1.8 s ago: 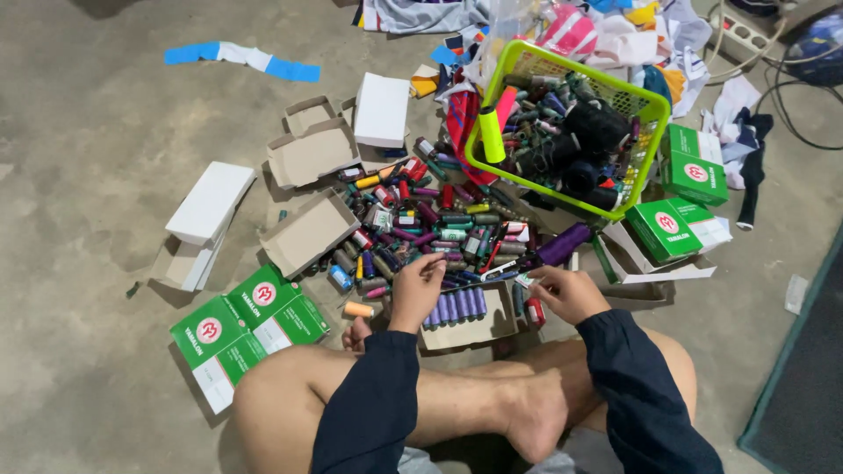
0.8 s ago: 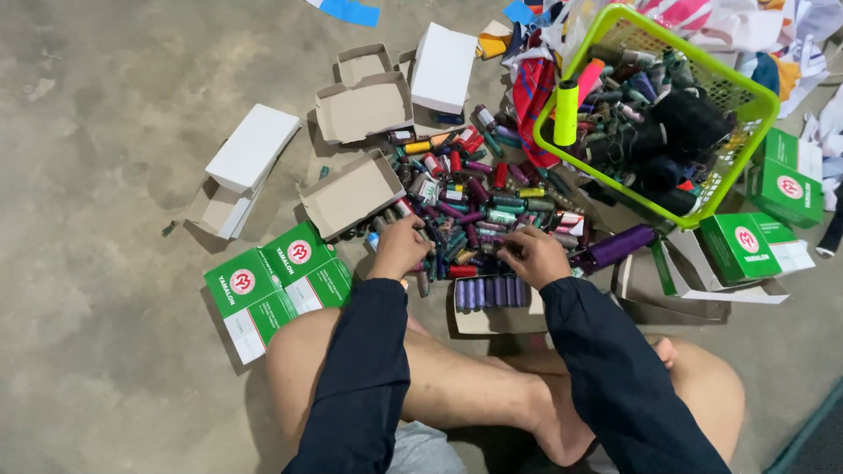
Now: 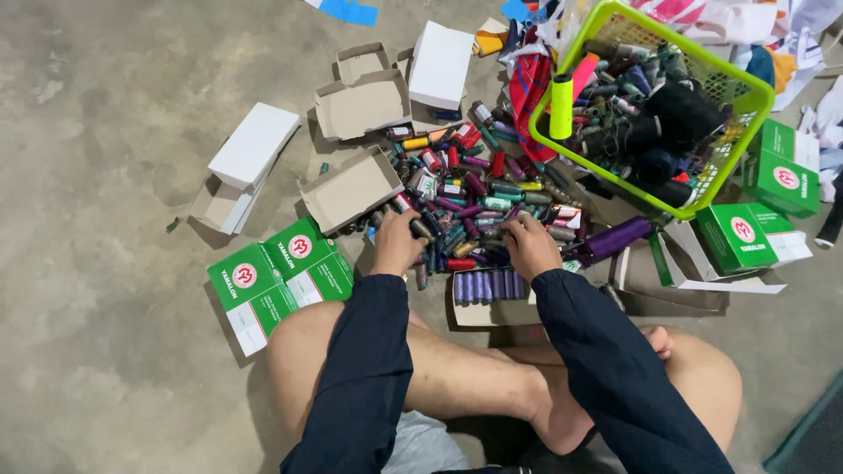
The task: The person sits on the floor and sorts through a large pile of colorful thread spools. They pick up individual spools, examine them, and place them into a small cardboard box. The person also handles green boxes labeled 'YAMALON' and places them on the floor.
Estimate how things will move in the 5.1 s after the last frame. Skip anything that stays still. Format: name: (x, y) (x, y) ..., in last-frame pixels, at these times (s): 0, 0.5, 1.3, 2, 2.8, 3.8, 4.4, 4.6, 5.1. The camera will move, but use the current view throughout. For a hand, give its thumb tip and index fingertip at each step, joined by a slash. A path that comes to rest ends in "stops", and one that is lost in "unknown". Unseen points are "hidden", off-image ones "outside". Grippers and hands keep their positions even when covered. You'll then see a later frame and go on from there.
white cardboard box tray: (440, 65) (440, 65) (440, 65) (440, 65) (440, 65) (440, 65) (440, 65) (440, 65) (450, 87)
left hand: (427, 243)/(419, 219) (439, 235)/(432, 224) (441, 240)/(443, 216) (400, 213)/(399, 204) (431, 204)/(429, 189) (436, 180)/(439, 171) (436, 185)/(438, 172) (433, 185)/(434, 172) (423, 179)/(425, 168)
right hand: (505, 239)/(501, 230) (515, 224)/(518, 223) (503, 239)/(507, 224) (504, 234)/(504, 223) (506, 214)/(502, 203) (504, 150)/(513, 129) (495, 152)/(491, 134) (465, 127)/(468, 92) (457, 126)/(449, 105)

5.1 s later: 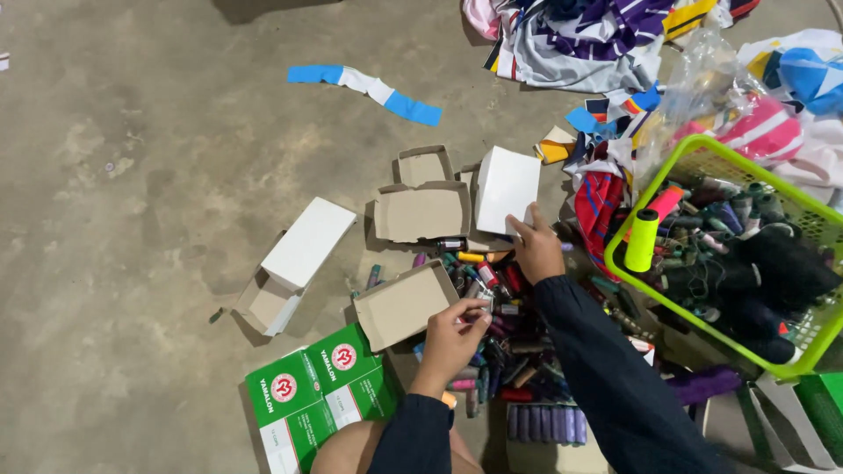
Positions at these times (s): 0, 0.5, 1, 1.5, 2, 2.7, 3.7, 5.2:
white cardboard box tray: (507, 192) (546, 218) (516, 223) (516, 223) (516, 223) (516, 223) (513, 225) (448, 235)
open cardboard box tray: (406, 304) (406, 304) (398, 302) (376, 268) (392, 276) (410, 278) (361, 279) (361, 279)
cardboard tray with loose flaps: (421, 212) (421, 212) (421, 212) (420, 213) (454, 203) (416, 224) stops
left hand: (488, 320)/(490, 306) (448, 302)/(447, 293) (443, 311)/(441, 311) (389, 299)/(384, 294) (371, 303)/(369, 301) (427, 301)/(430, 298) (484, 310)/(482, 301) (595, 454)/(588, 411)
right hand: (515, 237)/(508, 217) (563, 266)/(567, 248) (490, 293)/(489, 274) (459, 255)/(458, 236) (486, 262)/(483, 267) (538, 298)/(538, 286) (541, 271)/(539, 265) (631, 458)/(640, 422)

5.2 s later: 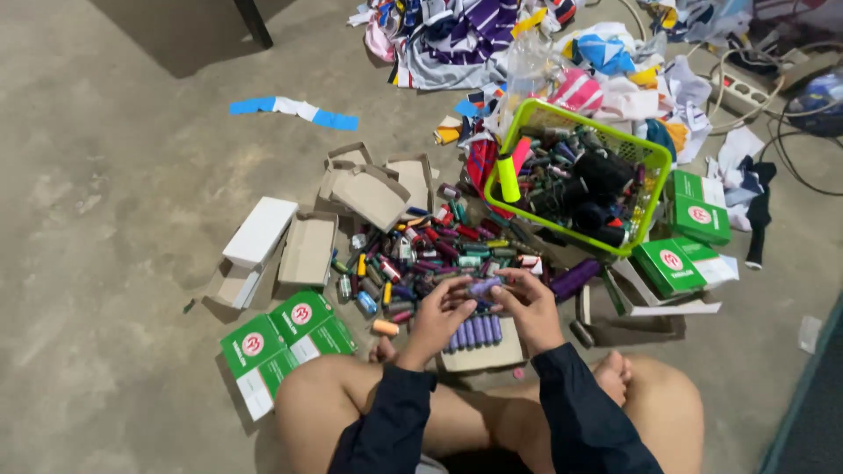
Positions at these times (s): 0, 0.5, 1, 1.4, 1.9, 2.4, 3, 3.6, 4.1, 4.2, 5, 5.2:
lavender thread spool: (485, 287) (523, 386) (529, 460) (529, 460) (527, 427) (511, 398) (500, 364) hidden hidden hidden hidden hidden
left hand: (474, 302)/(470, 279) (507, 398)/(511, 375) (515, 467)/(516, 440) outside/(524, 455) (534, 448)/(536, 419) (525, 408)/(527, 393) (503, 362)/(497, 345) (453, 335)/(449, 332) (447, 342)/(450, 334) (449, 342)/(450, 335) (450, 339)/(444, 326) (492, 326)/(497, 319)
right hand: (490, 291)/(496, 269) (530, 399)/(539, 367) (538, 472)/(543, 447) (547, 468)/(544, 432) (546, 436)/(548, 411) (531, 409)/(534, 378) (509, 372)/(505, 354) (519, 332)/(528, 321) (528, 335)/(533, 318) (533, 338)/(539, 326) (521, 344)/(517, 327) (591, 332)/(590, 318)

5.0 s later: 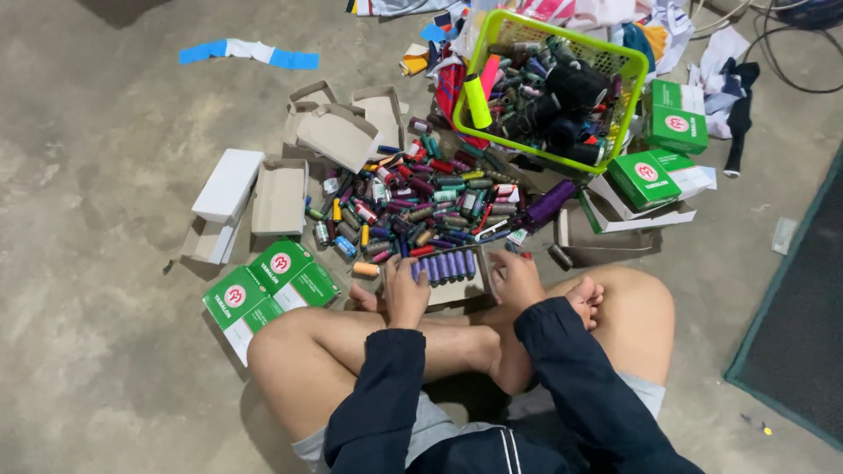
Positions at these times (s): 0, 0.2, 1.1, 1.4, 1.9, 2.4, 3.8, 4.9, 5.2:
dark brown thread spool: (560, 257) (559, 258) (558, 264) (545, 250) (522, 255) stops
left hand: (424, 274)/(418, 262) (464, 256)/(468, 249) (555, 257)/(556, 253) (529, 257)/(535, 250) (506, 282)/(512, 260) (494, 276)/(491, 271) (393, 246)/(393, 248) (398, 251)/(402, 248) (374, 251)/(382, 248)
right hand: (494, 271)/(490, 256) (559, 250)/(557, 236) (590, 236)/(589, 226) (592, 235)/(591, 225) (587, 236)/(585, 225) (579, 239)/(577, 230) (473, 244)/(472, 234) (472, 246)/(469, 238) (468, 249)/(467, 240)

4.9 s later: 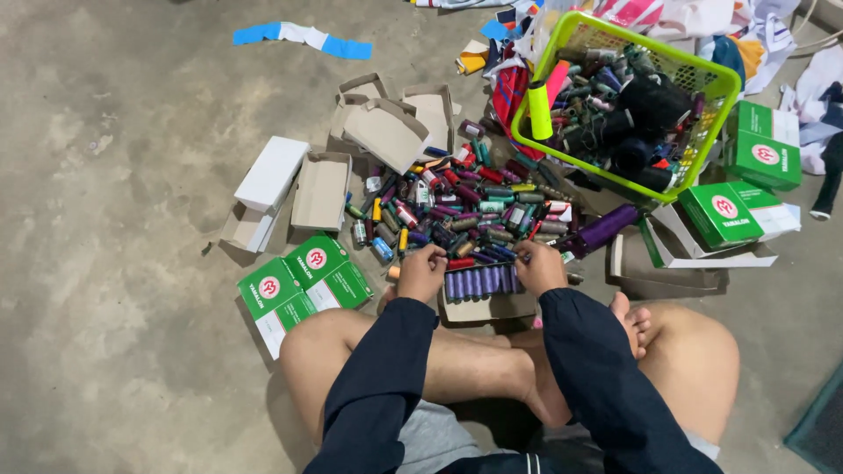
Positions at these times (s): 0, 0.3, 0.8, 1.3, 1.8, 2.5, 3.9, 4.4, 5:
left hand: (442, 259)/(445, 256) (415, 256)/(424, 253) (404, 268)/(406, 260) (431, 269)/(432, 266) (423, 260)/(419, 249) (428, 257)/(423, 237) (431, 224)/(417, 222) (429, 233)/(422, 220) (424, 229)/(414, 221)

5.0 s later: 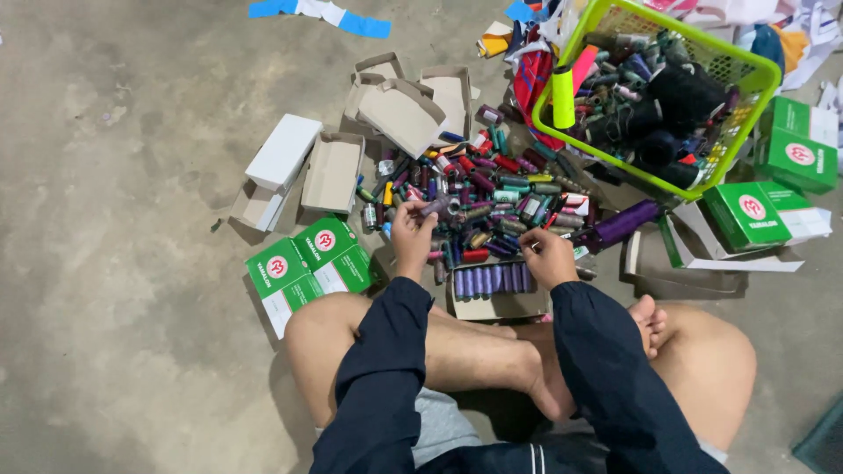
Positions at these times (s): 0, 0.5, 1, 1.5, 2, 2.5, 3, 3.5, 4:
gray-beige thread spool: hidden hidden hidden hidden hidden hidden (502, 225) (511, 205) (521, 202)
left hand: (434, 215)/(424, 207) (449, 221)/(444, 214) (462, 241)/(472, 229) (465, 230)/(470, 214) (461, 223)/(462, 206) (447, 215)/(449, 206) (463, 219)/(463, 208) (473, 222)/(469, 197) (473, 226)/(471, 209)
right hand: (524, 250)/(520, 243) (536, 258)/(533, 254) (533, 257)/(530, 252) (515, 251)/(512, 231) (515, 253)/(513, 227) (506, 247)/(509, 236) (511, 234)/(511, 222) (517, 216)/(519, 210) (525, 212)/(533, 205)

